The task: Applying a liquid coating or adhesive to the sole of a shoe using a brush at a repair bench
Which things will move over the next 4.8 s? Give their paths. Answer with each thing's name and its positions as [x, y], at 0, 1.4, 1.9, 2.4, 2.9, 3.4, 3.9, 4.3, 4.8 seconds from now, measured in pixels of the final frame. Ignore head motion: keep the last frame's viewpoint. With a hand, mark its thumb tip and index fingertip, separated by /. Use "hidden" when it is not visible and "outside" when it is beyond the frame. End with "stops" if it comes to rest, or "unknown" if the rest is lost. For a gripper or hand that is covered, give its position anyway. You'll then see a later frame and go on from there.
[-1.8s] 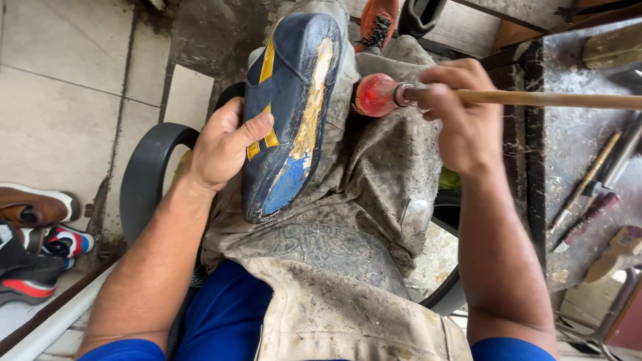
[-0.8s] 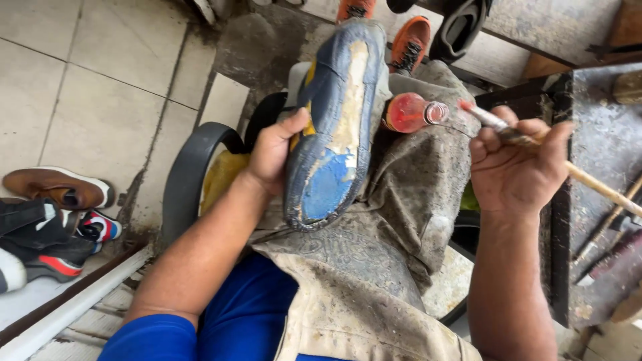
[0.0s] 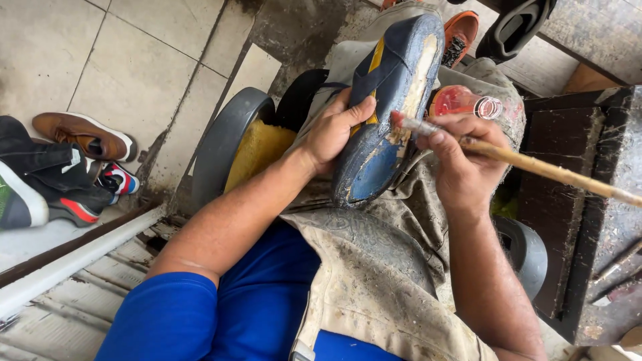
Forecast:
long wooden-handled brush: [517, 159] [548, 65] [532, 103] [477, 207] [474, 232] [526, 136] [557, 141] [573, 95] [605, 79]
left hand: [379, 96]/[378, 91] [367, 105]/[377, 93] [374, 102]/[375, 93] [373, 102]/[373, 93] [369, 102]/[369, 93] [367, 104]/[377, 91] [363, 104]/[373, 89] [367, 106]/[376, 88] [368, 107]/[380, 86]
right hand: [435, 133]/[453, 132] [443, 63]/[469, 62] [434, 84]/[456, 86] [400, 166]/[403, 180] [393, 182]/[386, 194] [450, 69]/[443, 87] [460, 87]/[449, 101] [444, 119]/[442, 122] [456, 56]/[453, 70]

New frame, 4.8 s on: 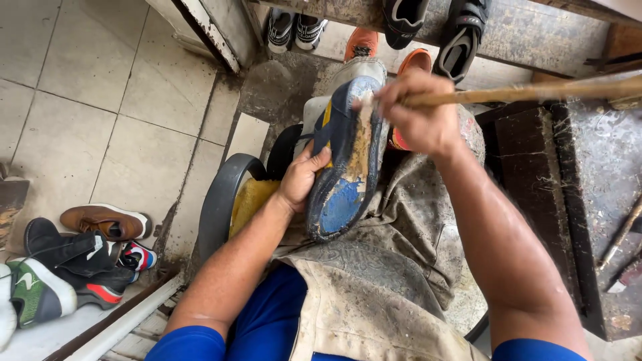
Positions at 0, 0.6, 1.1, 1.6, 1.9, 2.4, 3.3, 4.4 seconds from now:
navy shoe with yellow stripes: [347, 157] [334, 136] [331, 137] [333, 138] [338, 144] [341, 146] [346, 150] [337, 153]
long wooden-handled brush: [497, 95] [547, 132] [517, 136] [534, 132] [587, 139] [575, 188] [450, 209] [499, 133]
left hand: [330, 151]/[339, 132] [311, 129]/[323, 128] [309, 125]/[323, 128] [313, 126]/[324, 129] [314, 145]/[342, 131] [325, 143]/[334, 140] [332, 149]/[348, 138] [320, 147]/[333, 148]
right hand: [384, 100]/[383, 111] [470, 131]/[466, 121] [440, 130]/[433, 120] [456, 125]/[448, 117] [530, 135]/[531, 128] [509, 170]/[522, 170] [370, 189]/[383, 183] [389, 116]/[398, 117]

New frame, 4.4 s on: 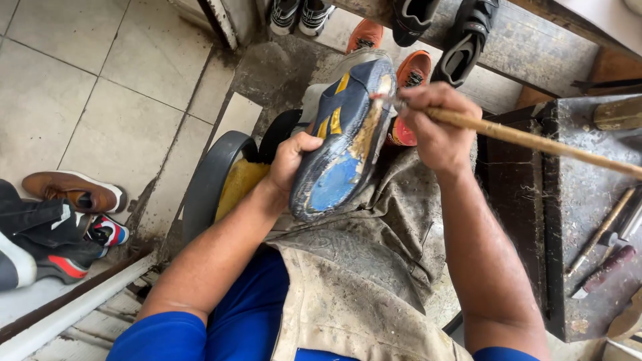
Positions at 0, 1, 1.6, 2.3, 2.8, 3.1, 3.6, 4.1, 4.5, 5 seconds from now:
navy shoe with yellow stripes: [343, 138] [332, 135] [324, 117] [337, 123] [349, 129] [352, 129] [349, 131] [347, 136] [346, 131] [349, 119]
long wooden-handled brush: [507, 134] [565, 152] [493, 123] [543, 146] [479, 218] [477, 210] [473, 196] [476, 200] [461, 232] [462, 218]
left hand: [326, 130]/[339, 132] [302, 123]/[330, 127] [316, 92]/[329, 97] [331, 101]/[358, 100] [344, 105]/[362, 104] [341, 109]/[351, 99] [341, 119]/[348, 102] [343, 120]/[342, 109] [342, 112]/[341, 106] [343, 102]/[354, 95]
right hand: [399, 106]/[409, 108] [516, 146]/[500, 127] [428, 120]/[427, 97] [499, 134]/[508, 140] [403, 220]/[415, 202] [394, 192]/[402, 191] [387, 176]/[396, 175] [377, 179]/[395, 180] [370, 238]/[375, 242] [390, 197]/[413, 187]

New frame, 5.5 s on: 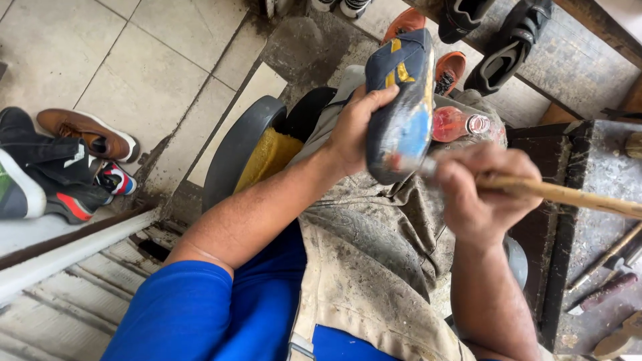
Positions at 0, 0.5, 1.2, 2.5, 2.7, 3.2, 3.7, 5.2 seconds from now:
navy shoe with yellow stripes: [400, 104] [398, 113] [369, 132] [364, 138] stops
long wooden-handled brush: [522, 187] [534, 166] [598, 169] [598, 176] [569, 189] [615, 161] [531, 157] [554, 129]
left hand: [395, 88]/[409, 78] [367, 115]/[374, 118] [349, 124]/[363, 125] [341, 128]/[362, 122] [347, 128]/[370, 122] [342, 124]/[361, 132] [343, 127]/[360, 128] [345, 129]/[359, 120]
right hand: [448, 162]/[467, 169] [435, 154]/[465, 171] [539, 138]/[531, 129] [578, 160]/[580, 161] [566, 163]/[562, 180] [626, 170]/[621, 154] [439, 157]/[445, 156] [503, 99]/[514, 109]

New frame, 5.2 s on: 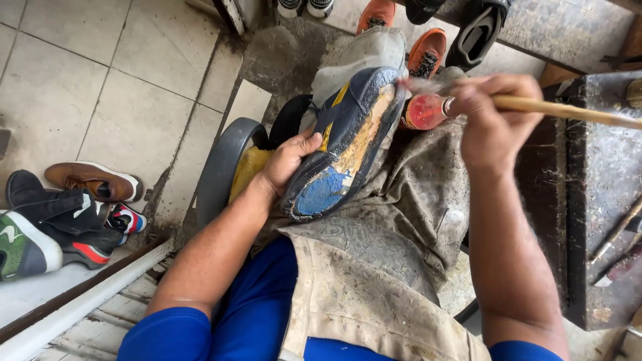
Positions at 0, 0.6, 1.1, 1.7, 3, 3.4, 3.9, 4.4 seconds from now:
navy shoe with yellow stripes: [344, 143] [358, 114] [359, 99] [362, 102] [362, 100] [348, 95] [338, 83] [354, 90]
long wooden-handled brush: [527, 105] [470, 212] [469, 236] [510, 190] [477, 236] [472, 214] [455, 271] [521, 168]
left hand: [319, 136]/[334, 123] [330, 106]/[349, 108] [333, 87]/[353, 98] [334, 92]/[355, 105] [341, 93]/[352, 85] [328, 83]/[336, 87] [317, 75]/[324, 79] [325, 84]/[338, 71]
right hand: [467, 82]/[480, 91] [398, 212]/[403, 216] [391, 205]/[381, 214] [438, 164]/[453, 176] [402, 213]/[403, 220] [413, 203]/[420, 205] [389, 229]/[391, 245] [444, 154]/[460, 156]

